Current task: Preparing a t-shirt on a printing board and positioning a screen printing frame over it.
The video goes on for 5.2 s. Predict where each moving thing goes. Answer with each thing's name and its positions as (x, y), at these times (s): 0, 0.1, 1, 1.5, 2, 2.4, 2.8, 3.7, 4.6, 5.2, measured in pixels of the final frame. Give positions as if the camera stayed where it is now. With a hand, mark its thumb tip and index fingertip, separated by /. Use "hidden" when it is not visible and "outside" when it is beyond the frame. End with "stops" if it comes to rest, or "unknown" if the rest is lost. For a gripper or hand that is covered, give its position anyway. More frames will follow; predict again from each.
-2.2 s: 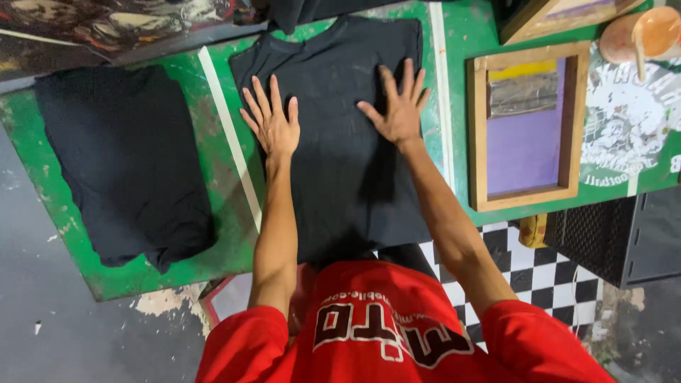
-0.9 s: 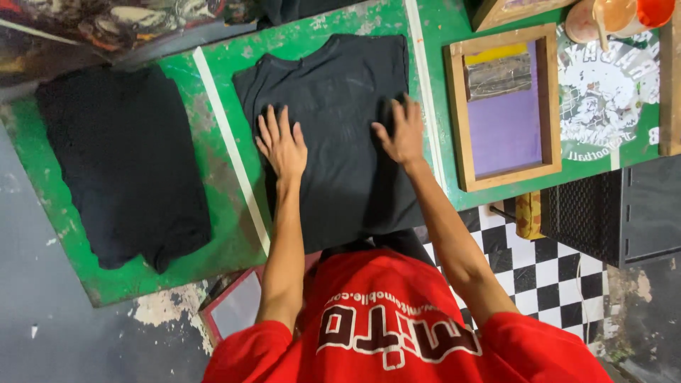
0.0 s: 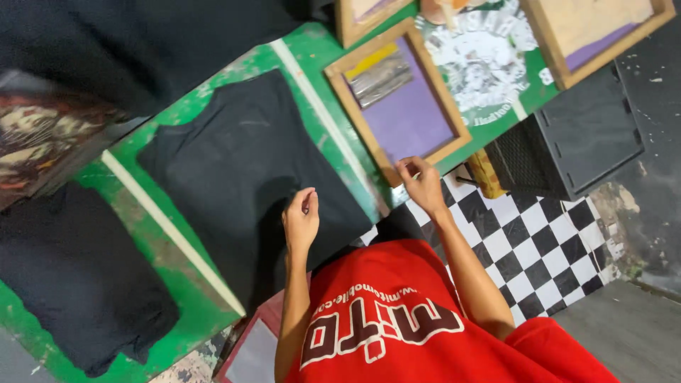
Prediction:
wooden printing frame with purple mesh: (398, 102) (398, 102) (411, 119) (363, 169) (266, 204) (254, 205) (250, 204) (237, 205) stops
squeegee with yellow blade: (379, 74) (379, 74) (388, 92) (341, 137) (246, 174) (238, 173) (237, 171) (239, 174) (272, 229) (237, 173)
left hand: (313, 195)/(313, 190) (332, 182)/(332, 176) (378, 150)/(361, 146) (327, 198)/(309, 191) (248, 232)/(233, 229) (240, 231)/(226, 226) (241, 230)/(220, 226) (246, 189)/(238, 162) (274, 235)/(272, 213) (246, 187)/(239, 159)
right hand: (395, 164)/(396, 165) (425, 146)/(427, 149) (452, 122)/(455, 103) (401, 178)/(410, 162) (312, 201)/(320, 183) (303, 200)/(311, 183) (301, 197)/(309, 180) (297, 193)/(290, 177) stops

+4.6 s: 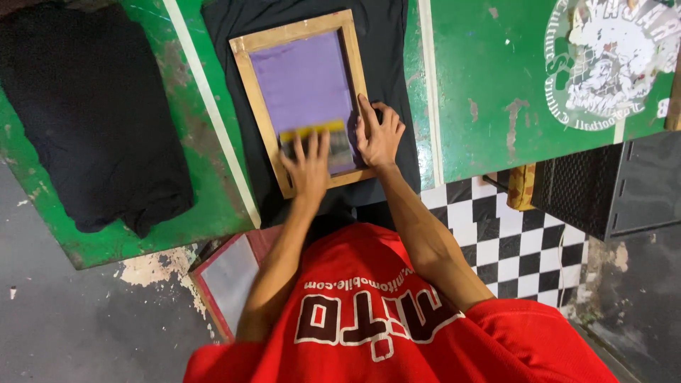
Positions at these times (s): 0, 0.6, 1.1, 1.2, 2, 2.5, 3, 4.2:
squeegee with yellow blade: (314, 147) (298, 69) (314, 158) (306, 122) (314, 150) (306, 88) (313, 131) (305, 73)
left hand: (313, 155)/(326, 130) (302, 90)/(310, 53) (320, 174)/(323, 141) (315, 146)/(316, 105) (319, 168)/(323, 133) (310, 110)/(316, 74) (315, 148)/(321, 112) (308, 96)/(314, 59)

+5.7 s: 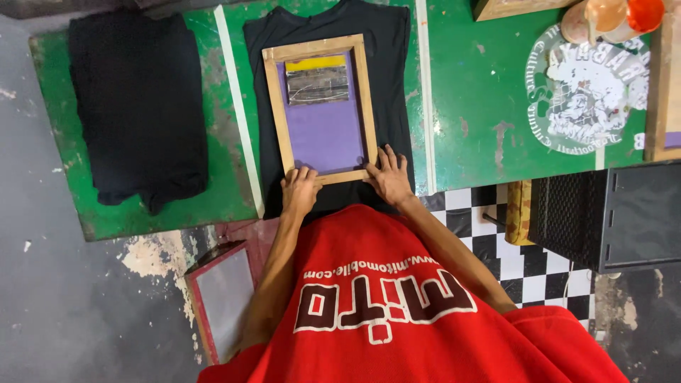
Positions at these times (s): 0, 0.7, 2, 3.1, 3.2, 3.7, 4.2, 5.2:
squeegee with yellow blade: (317, 80) (321, 67) (331, 82) (329, 93) (329, 91) (337, 175) (329, 94) (335, 129)
left hand: (320, 189)/(315, 176) (320, 170)/(314, 153) (334, 185)/(329, 177) (337, 121)/(337, 80) (335, 120)/(336, 80) (340, 195)/(346, 161) (333, 116)/(339, 85) (336, 146)/(342, 115)
right hand: (364, 181)/(368, 169) (379, 158)/(380, 136) (372, 186)/(380, 167) (376, 139)/(377, 121) stops

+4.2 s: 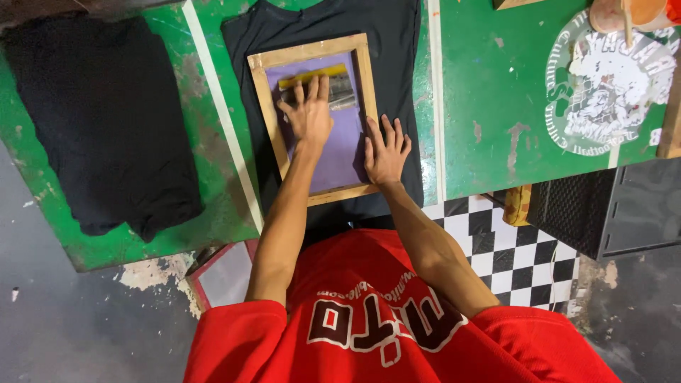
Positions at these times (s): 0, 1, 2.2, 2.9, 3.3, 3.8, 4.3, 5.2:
wooden printing frame with purple mesh: (317, 119) (317, 119) (317, 119) (317, 119) (317, 119) (317, 119) (322, 122) (323, 144)
squeegee with yellow blade: (316, 90) (325, 134) (329, 171) (330, 181) (319, 92) (320, 86) (320, 86) (314, 75)
left hand: (321, 114)/(326, 78) (326, 148)/(332, 117) (332, 191)/(336, 157) (333, 194)/(338, 163) (322, 118)/(326, 77) (330, 182)/(318, 153) (327, 195)/(319, 182) (324, 207)/(314, 189)
right hand: (367, 139)/(368, 118) (366, 140)/(367, 118) (366, 137)/(368, 116) (366, 139)/(367, 118) (366, 136)/(368, 115) (369, 134)/(370, 112) (359, 178)/(368, 140) (373, 188)/(378, 169)

